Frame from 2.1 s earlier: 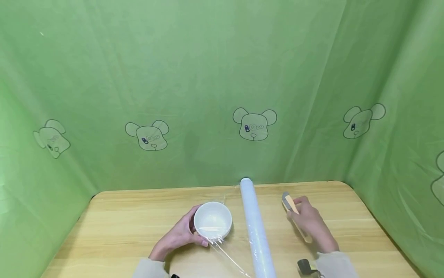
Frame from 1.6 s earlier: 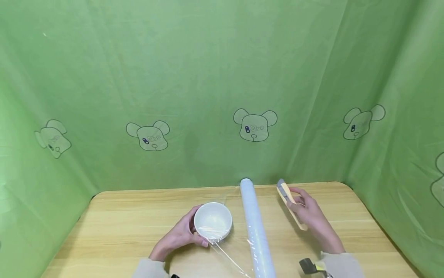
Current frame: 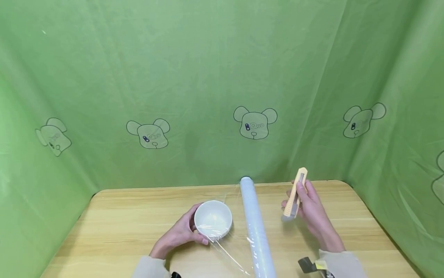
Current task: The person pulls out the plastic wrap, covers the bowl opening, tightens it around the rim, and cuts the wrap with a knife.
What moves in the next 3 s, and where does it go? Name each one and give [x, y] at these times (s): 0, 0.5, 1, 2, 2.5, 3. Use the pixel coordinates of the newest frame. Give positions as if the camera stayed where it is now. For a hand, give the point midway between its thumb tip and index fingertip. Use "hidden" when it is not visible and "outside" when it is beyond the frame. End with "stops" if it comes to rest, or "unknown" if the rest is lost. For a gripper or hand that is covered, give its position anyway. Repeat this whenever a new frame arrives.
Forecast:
yellow utility knife: [296, 194] [290, 193] [292, 192] [291, 192] [290, 193] [275, 194]
right hand: [304, 180] [299, 186] [301, 185] [299, 186] [299, 189] [282, 188]

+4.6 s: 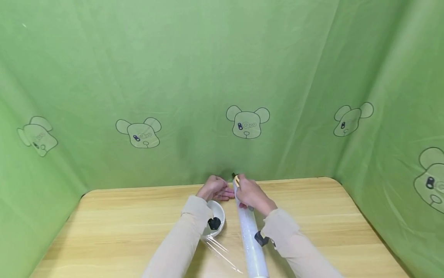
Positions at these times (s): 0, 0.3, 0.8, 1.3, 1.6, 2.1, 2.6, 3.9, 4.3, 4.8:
yellow utility knife: [237, 183] [235, 182] [234, 182] [235, 185] [235, 186] [236, 190] [236, 194] [240, 209] [241, 212] [242, 218]
right hand: [249, 180] [247, 180] [247, 181] [248, 185] [249, 189] [249, 192] [250, 197] [253, 209] [253, 213] [254, 218]

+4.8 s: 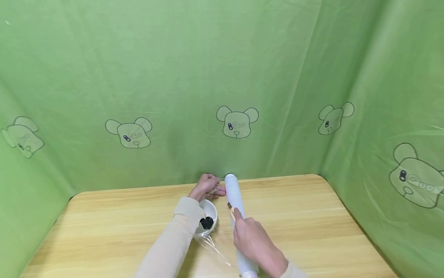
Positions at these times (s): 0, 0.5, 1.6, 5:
yellow utility knife: [233, 215] [235, 222] [237, 236] [255, 277]
right hand: [245, 215] [247, 221] [251, 237] [264, 277]

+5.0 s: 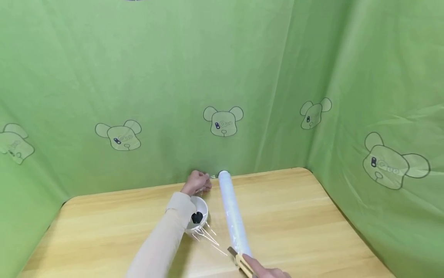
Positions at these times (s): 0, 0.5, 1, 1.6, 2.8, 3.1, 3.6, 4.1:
yellow utility knife: [244, 266] [247, 246] [252, 229] [260, 206] [268, 204] [270, 205] [272, 205] [275, 203]
left hand: [220, 177] [213, 178] [204, 187] [198, 199] [193, 213] stops
right hand: [253, 265] [255, 245] [259, 230] [267, 205] [274, 197] [276, 197] [276, 197] [280, 198]

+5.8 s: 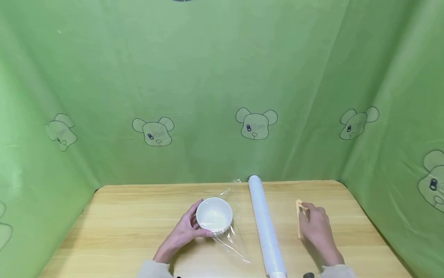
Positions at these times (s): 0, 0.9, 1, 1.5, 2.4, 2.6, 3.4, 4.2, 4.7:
right hand: [310, 206] [243, 185] [243, 185] [242, 194] [243, 212] [243, 216] [248, 235] [248, 250] [248, 245]

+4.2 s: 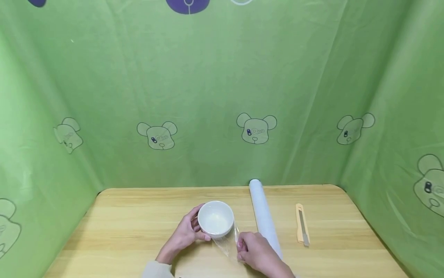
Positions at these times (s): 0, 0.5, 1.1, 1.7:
right hand: [249, 252] [248, 247] [244, 240] unknown

